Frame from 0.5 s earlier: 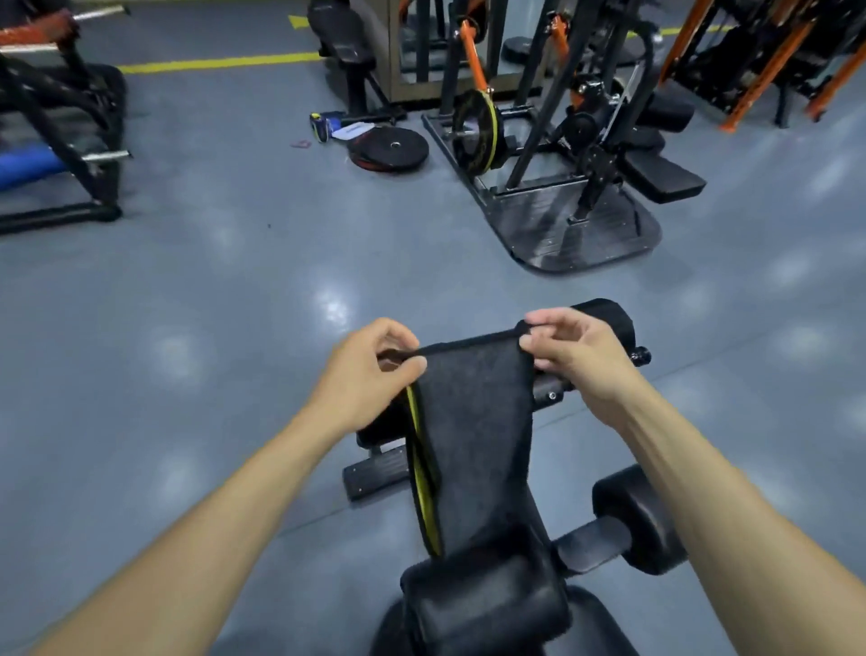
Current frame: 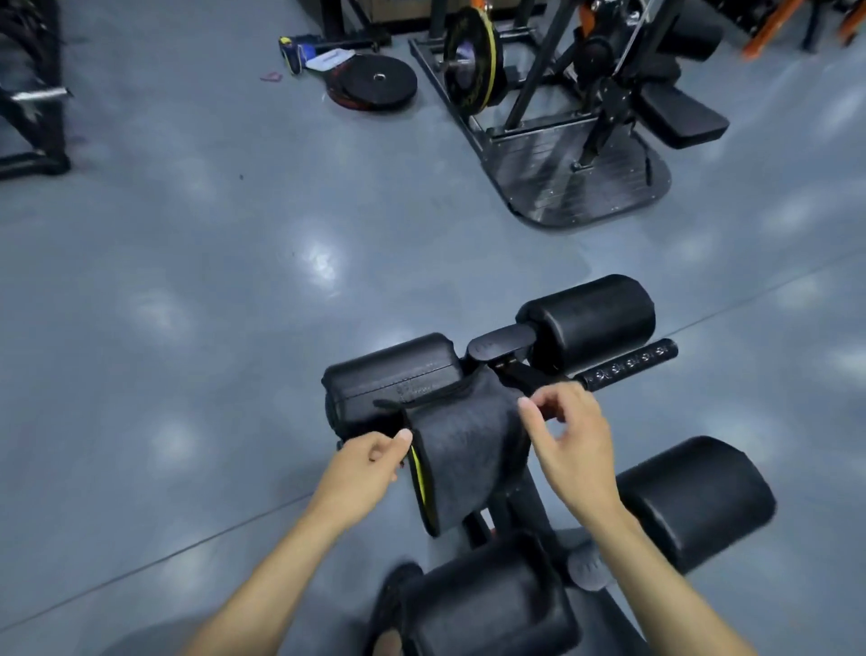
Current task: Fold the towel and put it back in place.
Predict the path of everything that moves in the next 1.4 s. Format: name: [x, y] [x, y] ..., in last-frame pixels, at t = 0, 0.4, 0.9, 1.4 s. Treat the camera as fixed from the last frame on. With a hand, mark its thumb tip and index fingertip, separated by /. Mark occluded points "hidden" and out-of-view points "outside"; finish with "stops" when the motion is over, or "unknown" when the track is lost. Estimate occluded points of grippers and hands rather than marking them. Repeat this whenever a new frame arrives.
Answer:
dark gray towel with yellow lining: [465, 446] [468, 436] [487, 444] [494, 446]
left hand: [414, 430]/[406, 462] [439, 416]/[418, 449] [433, 409]/[423, 443] [467, 414]/[471, 438]
right hand: [525, 403]/[533, 411] [514, 439]/[507, 433] [538, 420]/[559, 440] [538, 437]/[537, 436]

